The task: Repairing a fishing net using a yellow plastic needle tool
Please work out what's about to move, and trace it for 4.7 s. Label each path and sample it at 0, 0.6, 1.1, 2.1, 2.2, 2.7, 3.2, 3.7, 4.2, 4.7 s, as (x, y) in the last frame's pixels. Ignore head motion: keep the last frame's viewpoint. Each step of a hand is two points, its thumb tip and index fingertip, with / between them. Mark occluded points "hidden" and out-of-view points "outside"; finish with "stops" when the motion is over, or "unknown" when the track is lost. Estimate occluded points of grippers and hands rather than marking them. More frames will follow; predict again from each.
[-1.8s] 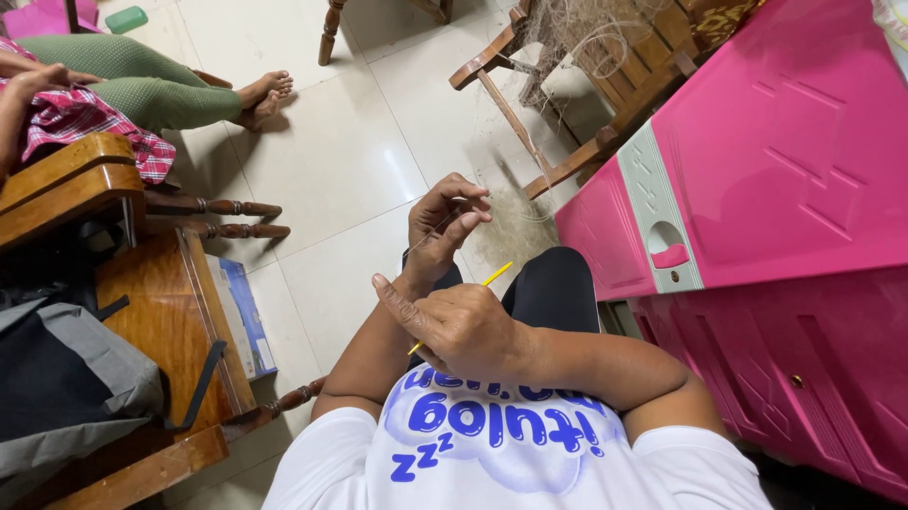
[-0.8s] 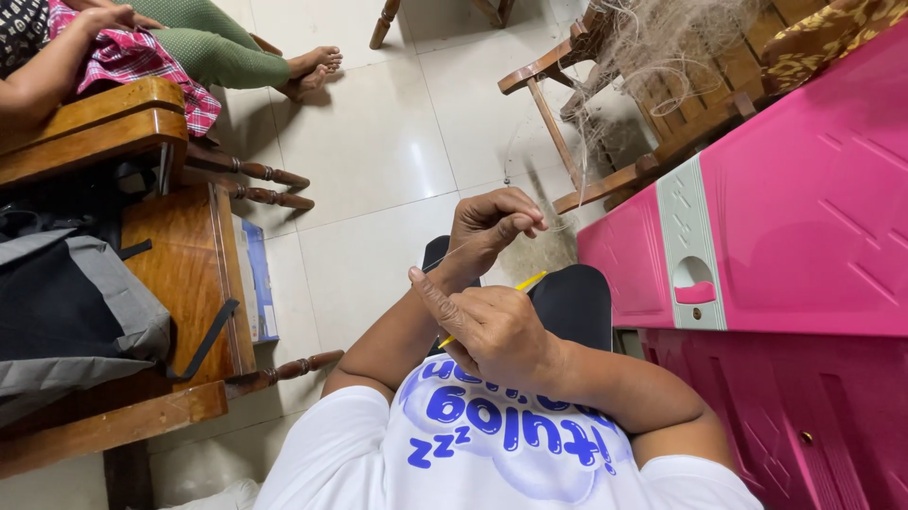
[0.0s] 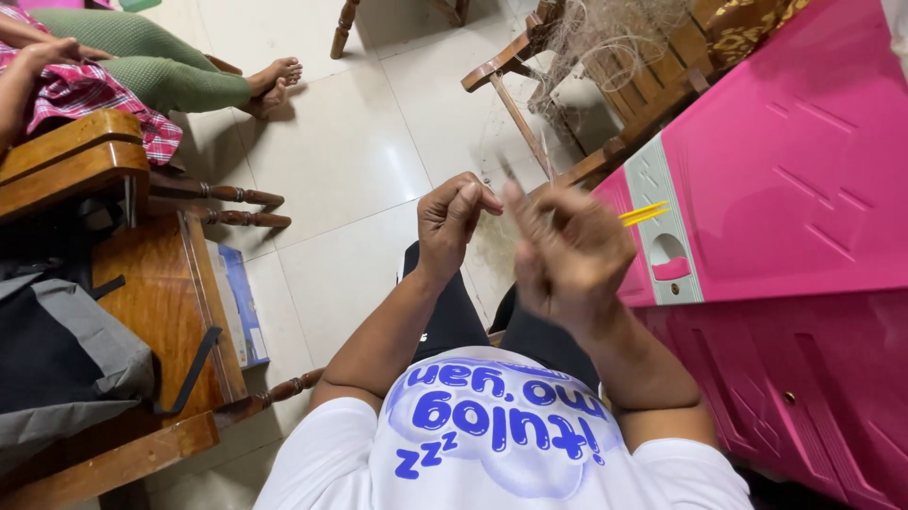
yellow plastic netting needle: (603, 222) (570, 185) (563, 183) (517, 186) (490, 194) (541, 251) (518, 324) (514, 307) (533, 266) (565, 192)
left hand: (472, 183)/(499, 204) (464, 180)/(502, 203) (463, 177)/(499, 206) (474, 177)/(491, 206) (474, 175)/(490, 206) (456, 168)/(488, 200) (466, 175)/(496, 202) (488, 176)/(498, 186) (478, 186)/(482, 194) (461, 179)/(464, 183)
right hand: (517, 247)/(501, 182) (523, 175)/(527, 130) (516, 170)/(530, 125) (473, 193)/(462, 193) (456, 234)/(451, 244) (532, 257)/(530, 214) (474, 316)/(450, 295) (462, 311)/(447, 303) (488, 284)/(462, 243) (517, 185)/(522, 177)

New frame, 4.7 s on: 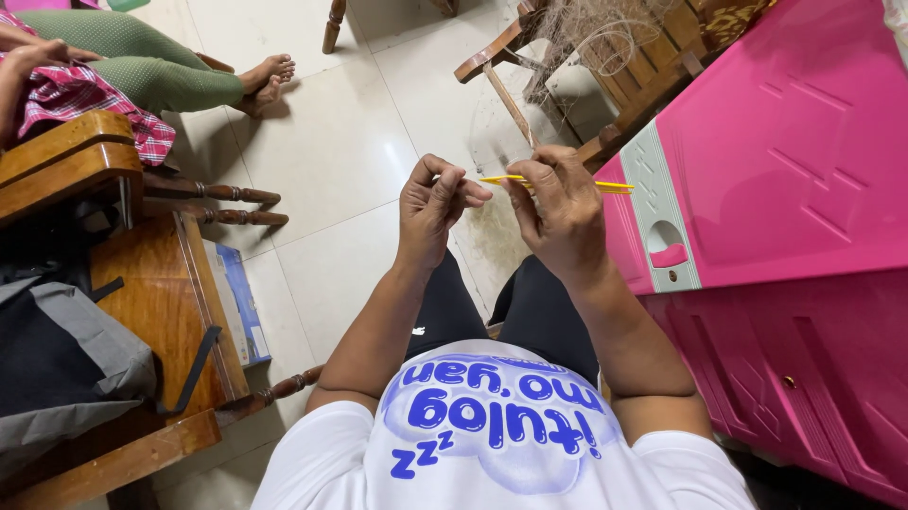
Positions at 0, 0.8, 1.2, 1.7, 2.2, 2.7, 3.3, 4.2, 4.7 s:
yellow plastic netting needle: (556, 183) (465, 236) (555, 254) (494, 295) (466, 291) (425, 307) (535, 276) (586, 261) (589, 261)
translucent fishing net: (497, 195) (506, 198) (495, 194) (507, 199) (497, 195) (503, 198) (477, 193) (479, 204) (479, 201)
left hand: (452, 172)/(455, 177) (466, 188)/(470, 194) (450, 178)/(459, 183) (463, 181)/(457, 157) (444, 171)/(442, 161) (432, 161)/(481, 145) (365, 151)/(379, 144) (396, 172)/(404, 134) (412, 165)/(406, 138)
right hand: (507, 176)/(512, 168) (453, 269)/(451, 266) (506, 236)/(515, 194) (448, 259)/(436, 254) (418, 303)/(400, 293) (373, 329)/(366, 307) (491, 278)/(474, 252) (546, 255)/(528, 229) (548, 253)/(534, 224)

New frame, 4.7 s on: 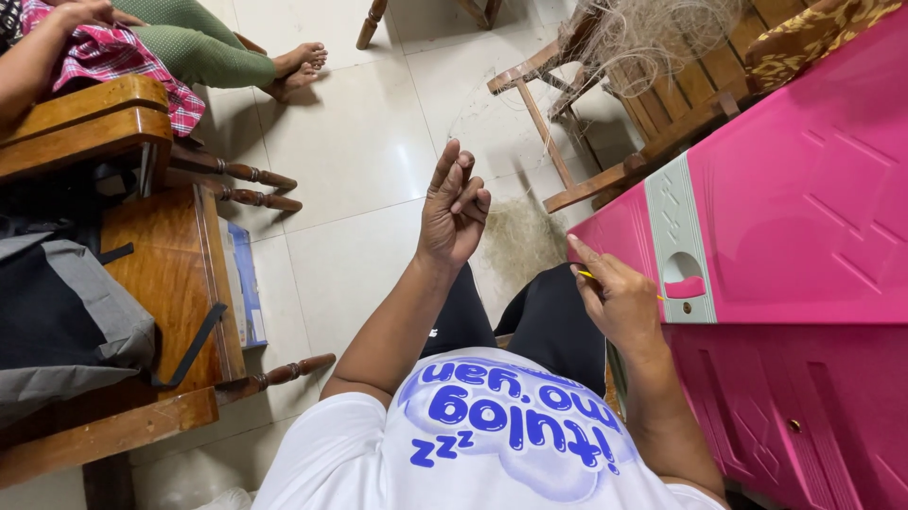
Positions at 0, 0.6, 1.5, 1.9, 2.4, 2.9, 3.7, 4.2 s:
yellow plastic netting needle: (619, 285) (620, 284) (619, 290) (619, 291) (620, 295) (618, 292) (625, 258) (558, 126)
left hand: (455, 169)/(454, 142) (469, 181)/(461, 146) (468, 171)/(464, 134) (455, 166)/(456, 131) (459, 163)/(465, 149) (463, 178)/(459, 139) (457, 193)/(444, 133) (458, 205)/(436, 136)
right hand: (577, 273)/(567, 242) (579, 271)/(572, 239) (577, 275)/(570, 243) (576, 277)/(570, 243) (581, 283)/(575, 248) (580, 279)/(575, 244) (614, 259)/(599, 202) (505, 131)/(503, 143)

